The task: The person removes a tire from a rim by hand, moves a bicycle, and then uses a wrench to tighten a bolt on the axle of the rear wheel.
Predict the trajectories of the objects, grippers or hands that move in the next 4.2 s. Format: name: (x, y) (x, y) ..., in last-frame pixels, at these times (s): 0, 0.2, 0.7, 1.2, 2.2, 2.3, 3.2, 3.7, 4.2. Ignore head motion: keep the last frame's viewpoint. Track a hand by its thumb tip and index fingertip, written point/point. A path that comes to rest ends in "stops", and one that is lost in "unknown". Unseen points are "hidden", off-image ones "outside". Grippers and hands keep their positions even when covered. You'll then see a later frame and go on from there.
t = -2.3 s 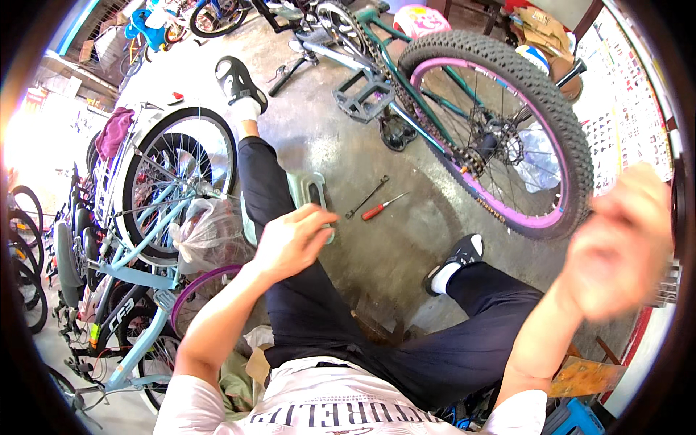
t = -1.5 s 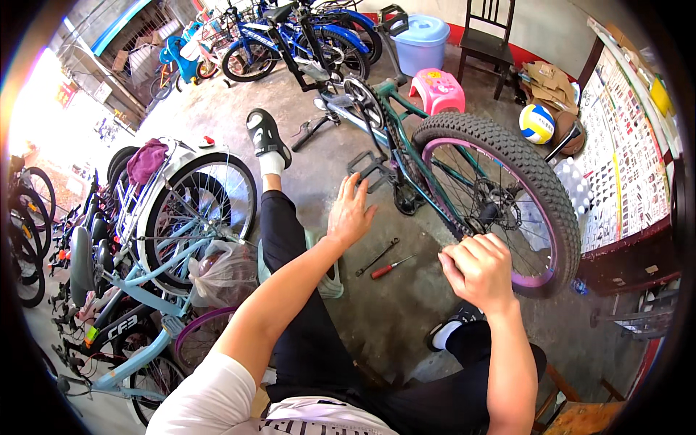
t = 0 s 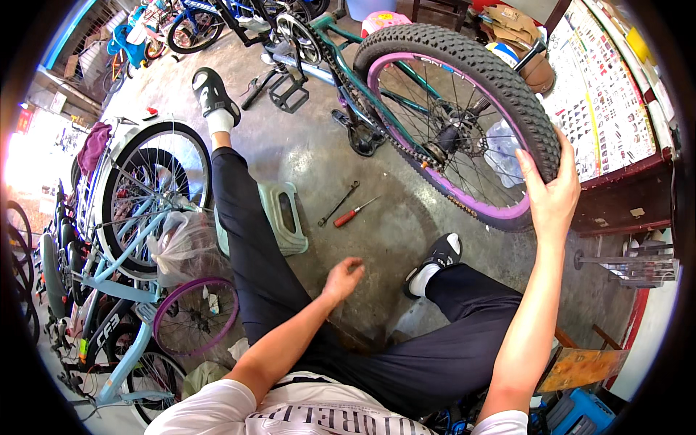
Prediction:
green bicycle with purple rim and knobby tire: (405, 100) (405, 101) (403, 101) (416, 101) (402, 103) (400, 93) (415, 83) (408, 87) (401, 88)
dark metal socket wrench: (339, 203) (339, 203) (339, 203) (339, 203) (339, 203) (339, 203) (358, 197) (355, 184) (356, 168)
left hand: (362, 268)/(360, 260) (367, 291)/(365, 283) (365, 295)/(363, 288) (368, 302)/(365, 300) (334, 247)/(330, 242) (324, 230)/(321, 224) (355, 211)/(354, 227) (357, 195)/(360, 208) (351, 174)/(355, 190)
right hand: (523, 148)/(553, 126) (525, 149)/(551, 132) (521, 141)/(547, 130) (519, 139)/(548, 128) (530, 150)/(561, 138) (526, 152)/(558, 137) (522, 153)/(550, 139) stops

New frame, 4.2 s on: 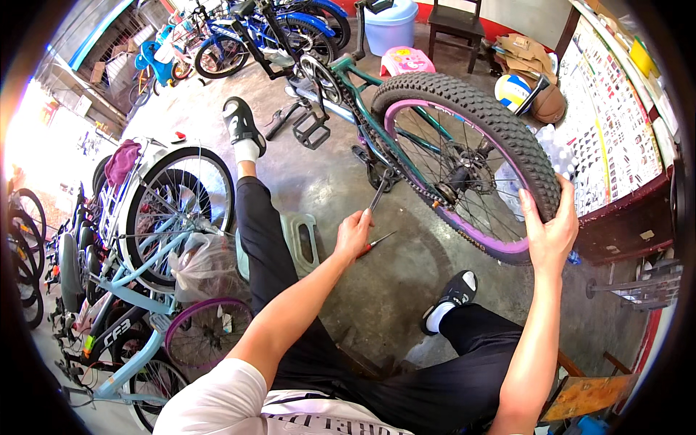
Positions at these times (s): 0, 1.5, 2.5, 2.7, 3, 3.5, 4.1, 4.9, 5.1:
green bicycle with purple rim and knobby tire: (411, 136) (428, 140) (440, 143) stops
dark metal socket wrench: (373, 204) (385, 150) (423, 238) (426, 238) (438, 244) (437, 248) (441, 241) (446, 245) (446, 247)
left hand: (368, 210)/(371, 225) (376, 153)/(369, 165) (420, 247)/(410, 245) (424, 247)/(413, 245) (434, 253)/(423, 251) (431, 260)/(422, 257) (437, 255)/(429, 251) (441, 258)/(432, 255) (441, 260)/(432, 258)

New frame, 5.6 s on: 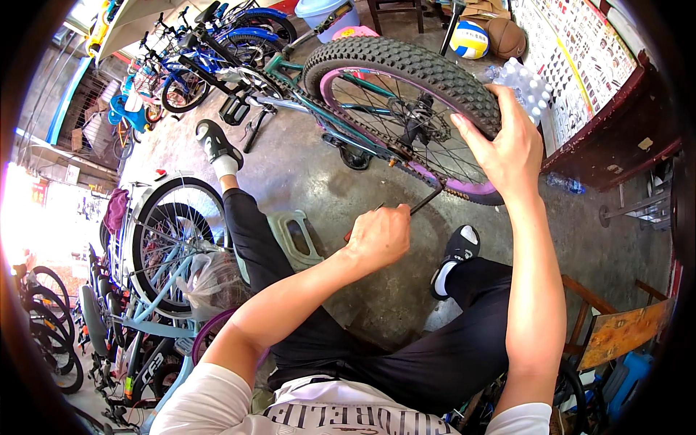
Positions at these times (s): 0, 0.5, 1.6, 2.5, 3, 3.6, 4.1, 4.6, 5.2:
dark metal socket wrench: (413, 211) (372, 198) (344, 149) (353, 142) (346, 142) (354, 142) (358, 141) (360, 144) (398, 192)
left hand: (403, 222)/(394, 222) (364, 203)/(372, 209) (337, 162)/(330, 157) (348, 148)/(338, 124) (335, 143)/(319, 103) (346, 152)/(327, 131) (343, 148)/(323, 134) (350, 151)/(326, 141) (413, 197)/(398, 192)
right hand: (458, 117)/(487, 93) (459, 116)/(487, 94) (462, 121)/(489, 95) (463, 121)/(489, 95) (457, 124)/(483, 96) (460, 118)/(487, 93) (463, 121)/(486, 97) (470, 129)/(495, 100) (470, 127)/(497, 101)

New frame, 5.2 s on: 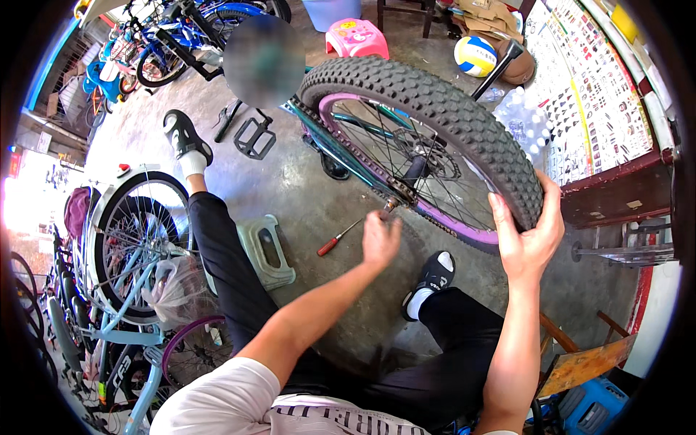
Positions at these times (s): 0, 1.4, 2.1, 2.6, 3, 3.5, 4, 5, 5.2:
green bicycle with purple rim and knobby tire: (364, 130) (357, 137) (368, 134) (378, 136) (379, 138) (389, 140) (382, 141) (383, 137) (387, 138)
dark metal socket wrench: (384, 215) (426, 236) (349, 193) (419, 236) (422, 234) (354, 189) (433, 236) (403, 218) (429, 227)
left hand: (399, 222)/(384, 214) (457, 266)/(467, 273) (333, 185)/(337, 191) (415, 241)/(438, 243) (413, 227)/(436, 232) (333, 176)/(313, 154) (413, 247)/(417, 247) (381, 215)/(384, 218) (432, 235)/(432, 236)

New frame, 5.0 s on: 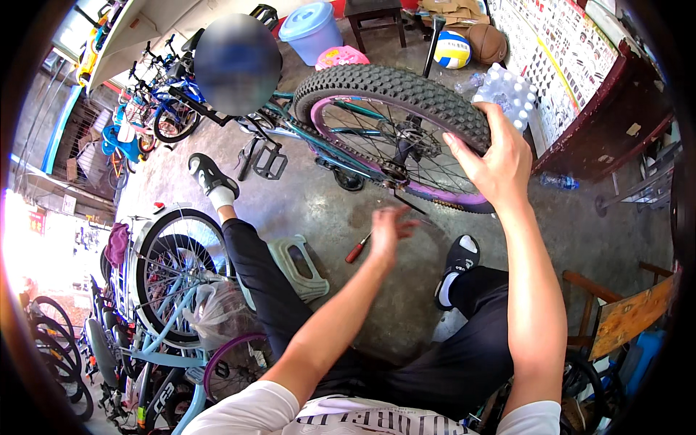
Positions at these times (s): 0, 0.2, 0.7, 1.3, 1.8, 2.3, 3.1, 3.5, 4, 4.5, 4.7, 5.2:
green bicycle with purple rim and knobby tire: (352, 124) (356, 124) (359, 122) (354, 127) (355, 125) (359, 125) (362, 123) (367, 123) (353, 126) (348, 129) stops
dark metal socket wrench: (409, 203) (424, 197) (426, 204) (422, 215) (370, 220) (358, 174) (415, 210) (344, 188) (376, 201) (389, 230) (350, 199) (368, 201)
left hand: (387, 204)/(392, 208) (428, 203)/(429, 205) (397, 200)/(412, 205) (392, 195)/(411, 194) (372, 222)/(380, 226) (368, 185)/(354, 177) (390, 202)/(416, 207) (363, 198)/(350, 191) (380, 197)/(385, 201) (387, 221)/(397, 237) (369, 209)/(352, 203) (378, 200)/(370, 200)

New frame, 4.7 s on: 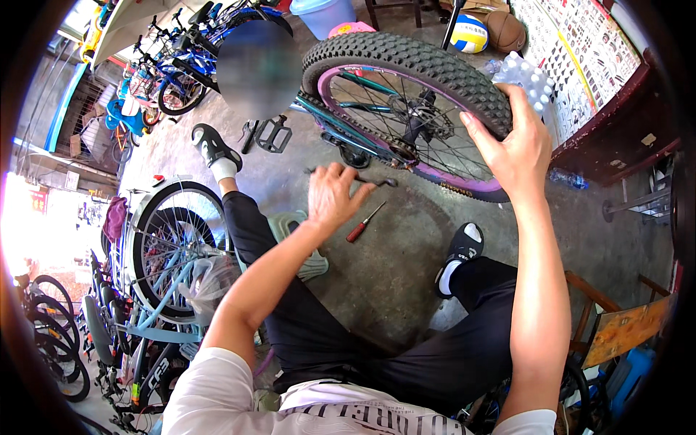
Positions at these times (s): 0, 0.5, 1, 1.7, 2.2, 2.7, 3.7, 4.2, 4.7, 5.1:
green bicycle with purple rim and knobby tire: (358, 100) (352, 100) (349, 105) (347, 105) (347, 105) (357, 106) (304, 168) stops
dark metal socket wrench: (352, 177) (371, 180) (403, 247) (392, 208) (554, 173) (544, 128) (457, 213) (413, 171) (398, 180) (399, 181)
left hand: (372, 188)/(354, 181) (381, 180)/(373, 179) (398, 235)/(420, 258) (398, 215)/(403, 202) (412, 238)/(408, 224) (369, 152)/(369, 161) (308, 195)/(316, 200) (298, 214)/(303, 207) (294, 210)/(296, 199) (298, 211)/(299, 198)
right hand: (468, 115)/(495, 93) (468, 117)/(495, 93) (469, 117)/(496, 92) (405, 223)/(416, 189) (534, 164)/(511, 169) (537, 125)/(526, 137) (448, 221)/(450, 236) (420, 182)/(420, 180) (415, 196)/(412, 199) (417, 194)/(417, 201)

